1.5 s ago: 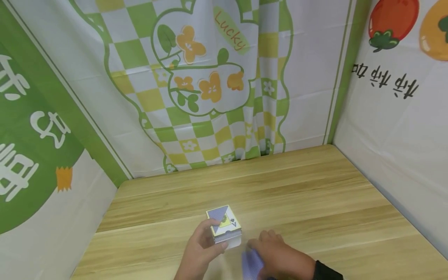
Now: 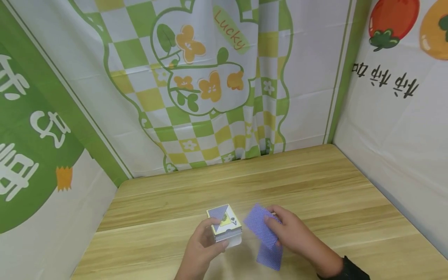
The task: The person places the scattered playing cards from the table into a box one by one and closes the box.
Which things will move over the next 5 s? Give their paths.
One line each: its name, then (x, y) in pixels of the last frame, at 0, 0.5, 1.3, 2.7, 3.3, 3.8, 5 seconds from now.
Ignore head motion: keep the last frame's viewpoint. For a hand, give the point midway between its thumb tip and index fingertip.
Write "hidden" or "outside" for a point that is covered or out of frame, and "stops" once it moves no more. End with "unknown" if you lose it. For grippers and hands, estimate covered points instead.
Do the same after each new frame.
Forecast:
blue-backed playing card: (262, 226) (253, 238) (237, 250) hidden hidden hidden hidden
blue-backed playing card: (270, 253) (270, 253) (270, 253) (270, 253) (270, 253) (270, 251) (268, 237)
right hand: (255, 215) (247, 232) (233, 243) (247, 244) (258, 247) (272, 244) (261, 236)

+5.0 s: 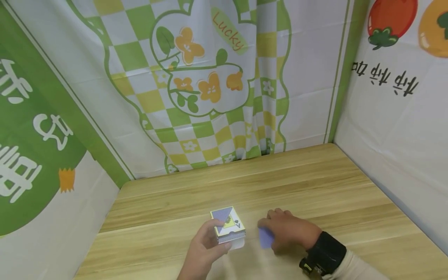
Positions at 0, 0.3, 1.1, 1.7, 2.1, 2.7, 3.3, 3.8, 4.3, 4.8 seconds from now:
playing card box: (228, 224) (228, 224) (227, 225) (228, 225) (226, 223) (224, 220) (219, 218) (228, 224) (230, 224) (236, 226)
blue-backed playing card: (267, 236) (278, 230) (289, 218) (283, 225) (271, 239) (250, 251) (235, 244) hidden hidden hidden
left hand: (222, 232) (222, 232) (221, 232) (221, 231) (221, 230) (220, 229) (215, 230) (224, 235) (226, 236) (217, 220)
right hand: (261, 236) (271, 229) (279, 214) (271, 219) (258, 231) (245, 243) (236, 240) (236, 229) (236, 230) (245, 229)

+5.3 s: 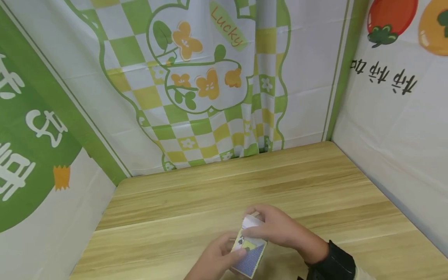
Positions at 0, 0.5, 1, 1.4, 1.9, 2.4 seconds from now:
playing card box: (248, 250) (242, 239) (242, 239) (242, 240) (257, 246) (258, 240)
left hand: (239, 241) (233, 230) (233, 230) (233, 231) (244, 245) unknown
right hand: (237, 222) (235, 210) (234, 217) (235, 222) (247, 227) unknown

